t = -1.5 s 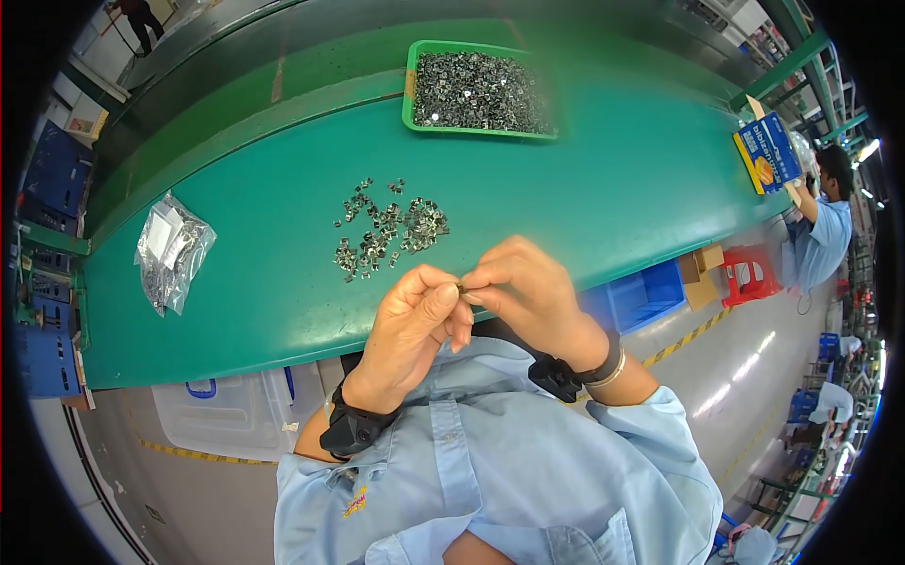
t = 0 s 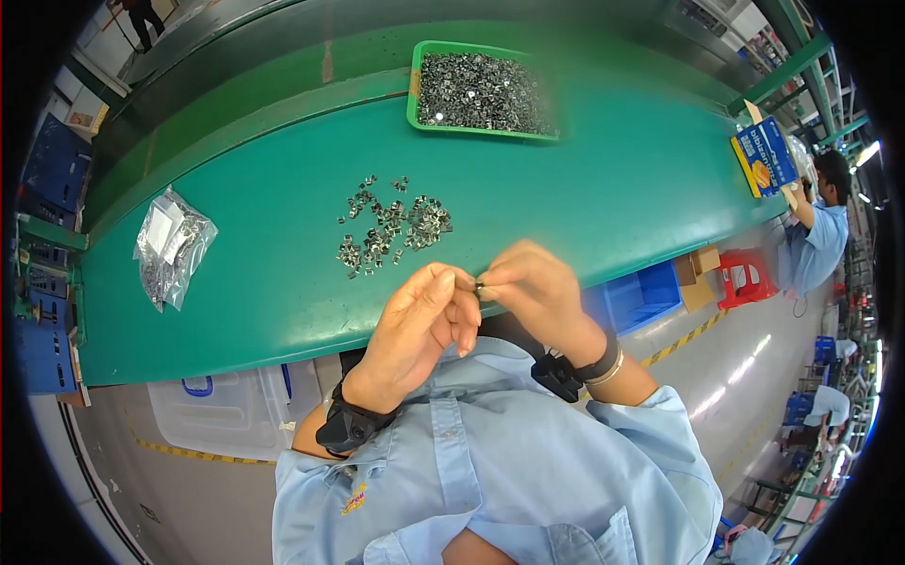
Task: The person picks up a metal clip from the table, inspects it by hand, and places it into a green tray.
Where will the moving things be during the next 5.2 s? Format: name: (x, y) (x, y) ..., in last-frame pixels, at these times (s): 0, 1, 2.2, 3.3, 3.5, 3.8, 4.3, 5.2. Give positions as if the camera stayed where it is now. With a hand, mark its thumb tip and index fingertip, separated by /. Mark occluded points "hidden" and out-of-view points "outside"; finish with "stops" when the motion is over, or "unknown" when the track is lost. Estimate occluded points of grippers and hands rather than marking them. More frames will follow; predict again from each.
small metal clip: hidden (427, 202) (464, 261) (477, 285) (475, 285) (470, 293) (468, 286) hidden
left hand: (449, 277)/(468, 289) (442, 288)/(462, 292) (447, 261)/(466, 261) (463, 283)/(465, 290) stops
right hand: (486, 289)/(491, 280) (437, 203)/(435, 195) (478, 266)/(478, 250) (483, 293)/(483, 279) (482, 296)/(485, 282) (477, 301)/(482, 289) (472, 293)/(477, 284) (489, 213)/(462, 208)

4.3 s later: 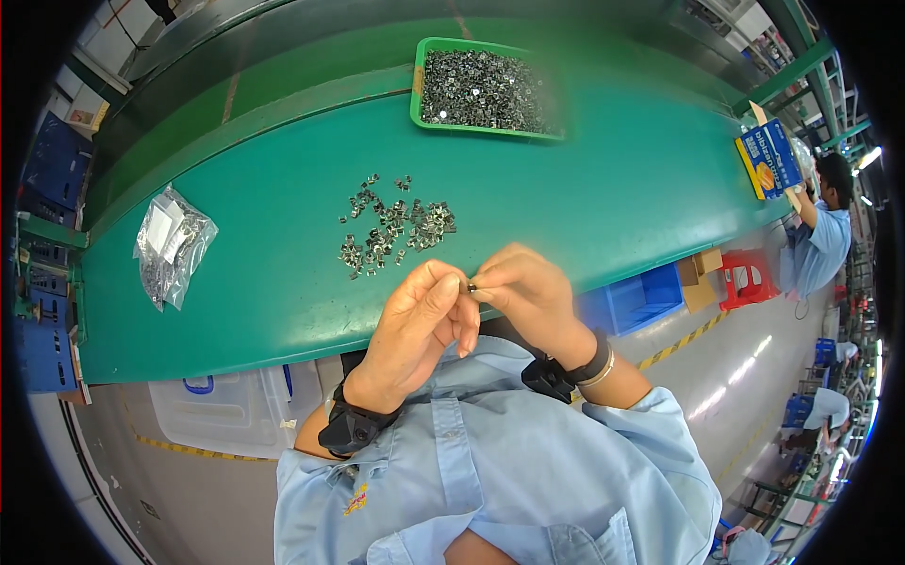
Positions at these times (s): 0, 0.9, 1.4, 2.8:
left hand: (450, 278)/(463, 293) (448, 287)/(464, 297) (451, 295)/(465, 303) (459, 268)/(477, 265)
right hand: (475, 293)/(480, 284) (493, 212)/(465, 207) (485, 201)/(465, 194) (488, 274)/(484, 254)

